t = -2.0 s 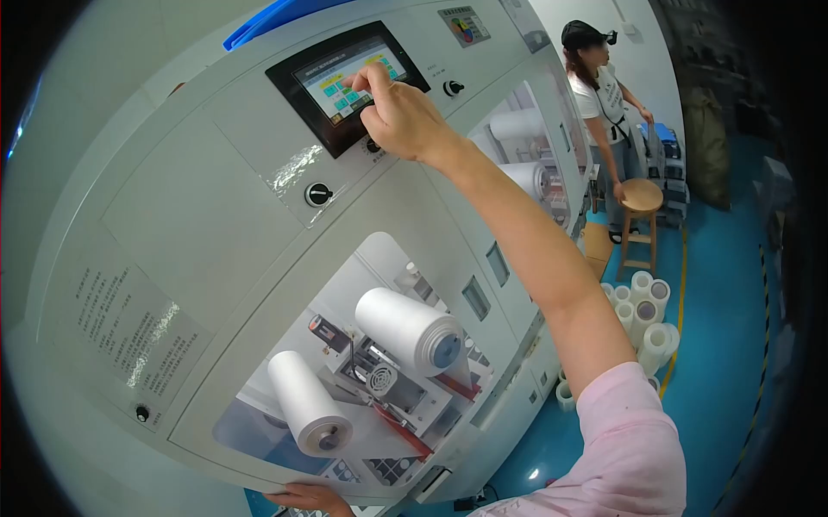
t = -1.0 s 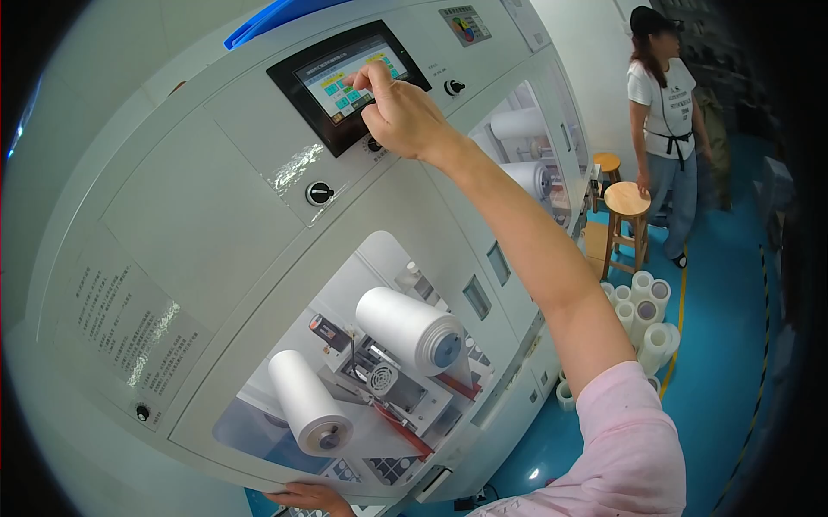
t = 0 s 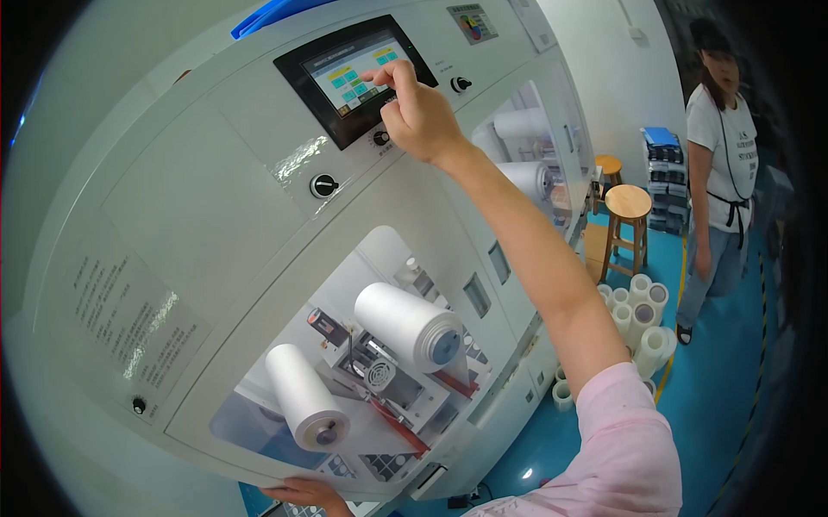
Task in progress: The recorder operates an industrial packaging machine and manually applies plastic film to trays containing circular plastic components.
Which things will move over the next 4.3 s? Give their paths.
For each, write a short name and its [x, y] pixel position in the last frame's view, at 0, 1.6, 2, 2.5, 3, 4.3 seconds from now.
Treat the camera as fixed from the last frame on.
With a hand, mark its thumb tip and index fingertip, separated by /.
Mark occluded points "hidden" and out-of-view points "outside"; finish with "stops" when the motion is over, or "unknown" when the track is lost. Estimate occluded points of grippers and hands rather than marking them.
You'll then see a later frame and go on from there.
right hand: [397, 102]/[388, 78] [424, 72]/[418, 58] [423, 70]/[417, 57] [416, 70]/[411, 58] stops

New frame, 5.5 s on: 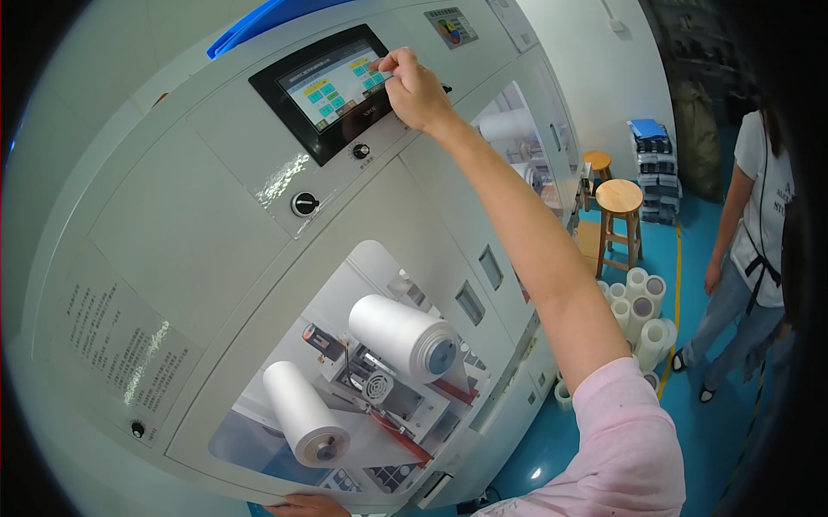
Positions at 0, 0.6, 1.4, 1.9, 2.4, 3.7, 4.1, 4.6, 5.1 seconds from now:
right hand: [394, 79]/[389, 67] [406, 92]/[402, 72] [394, 78]/[390, 63] [395, 79]/[390, 64] unknown

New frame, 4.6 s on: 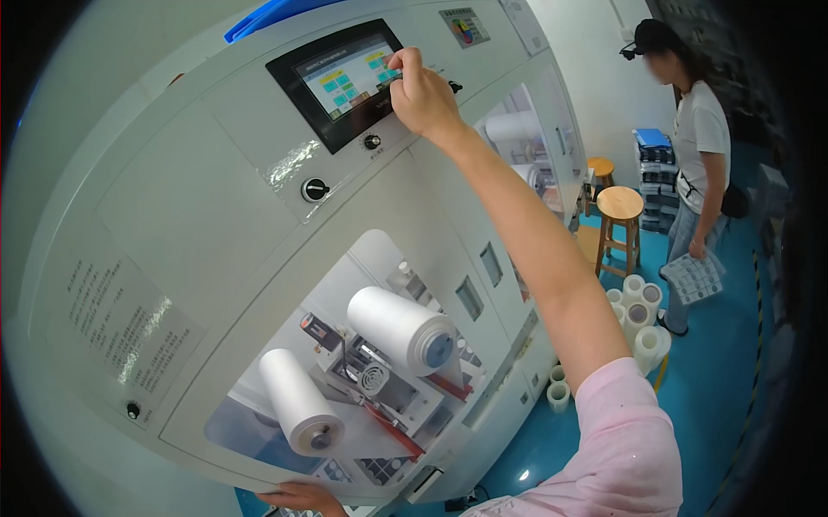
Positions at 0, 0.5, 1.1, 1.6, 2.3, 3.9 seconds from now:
left hand: [280, 482]/[258, 491] [279, 484]/[255, 486] [280, 483]/[257, 488] [281, 481]/[255, 489] [282, 484]/[256, 490] [299, 460]/[268, 473]
right hand: [405, 81]/[403, 64] [419, 81]/[413, 63] [411, 74]/[407, 58] [418, 81]/[415, 65] [392, 93]/[380, 76] [392, 402]/[394, 409]

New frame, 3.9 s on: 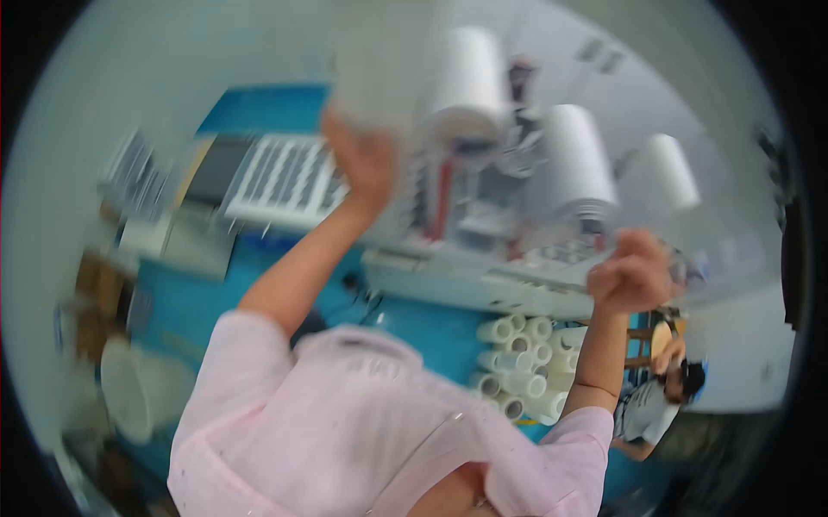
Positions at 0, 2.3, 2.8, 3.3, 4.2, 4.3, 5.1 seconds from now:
left hand: [382, 133]/[329, 110] [301, 196]/[302, 172] [298, 198]/[300, 174] [299, 197]/[307, 175] [302, 197]/[311, 178] [302, 196]/[311, 177] [306, 187]/[316, 170]

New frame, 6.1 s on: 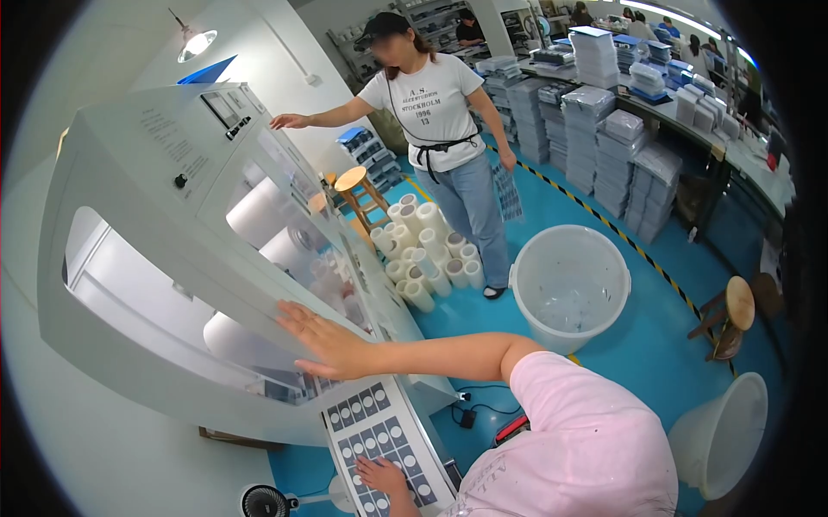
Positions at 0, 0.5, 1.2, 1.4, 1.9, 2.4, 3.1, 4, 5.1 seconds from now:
clear plastic film scrap: hidden hidden hidden hidden hidden [364, 452] [388, 459] [401, 477] [394, 489]
right hand: [301, 365]/[280, 318] [300, 366]/[279, 319] [390, 437]/[364, 433] [402, 439]/[385, 436] [357, 439]/[355, 436] [375, 449]/[368, 446] [401, 441]/[392, 441] [420, 465]/[404, 462] [412, 477]/[402, 477]

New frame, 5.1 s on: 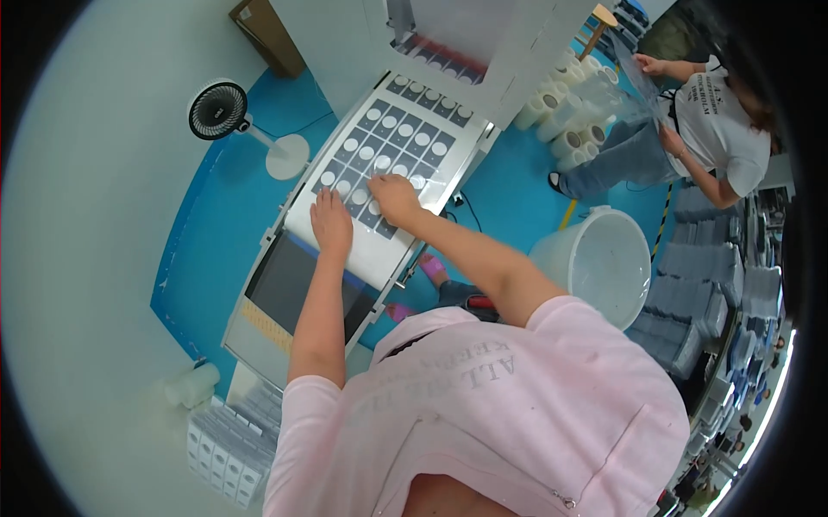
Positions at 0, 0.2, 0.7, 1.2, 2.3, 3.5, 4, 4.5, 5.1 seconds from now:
clear plastic film scrap: [358, 190] [365, 199] [348, 212] [347, 222] [628, 282] hidden hidden hidden hidden
left hand: [341, 208]/[334, 190] [340, 209]/[337, 190] [332, 217]/[332, 196] [328, 177]/[323, 170] [353, 192]/[330, 174] [352, 310]/[349, 300] [246, 440]/[236, 442] [251, 454]/[239, 463] [249, 467]/[238, 471]
right hand: [387, 200]/[379, 189] [412, 209]/[398, 199] [369, 219]/[369, 208] [374, 222]/[373, 216] [632, 298]/[628, 301] [474, 290]/[474, 284] [296, 343]/[297, 337] [215, 426]/[195, 403] [231, 444]/[209, 459]

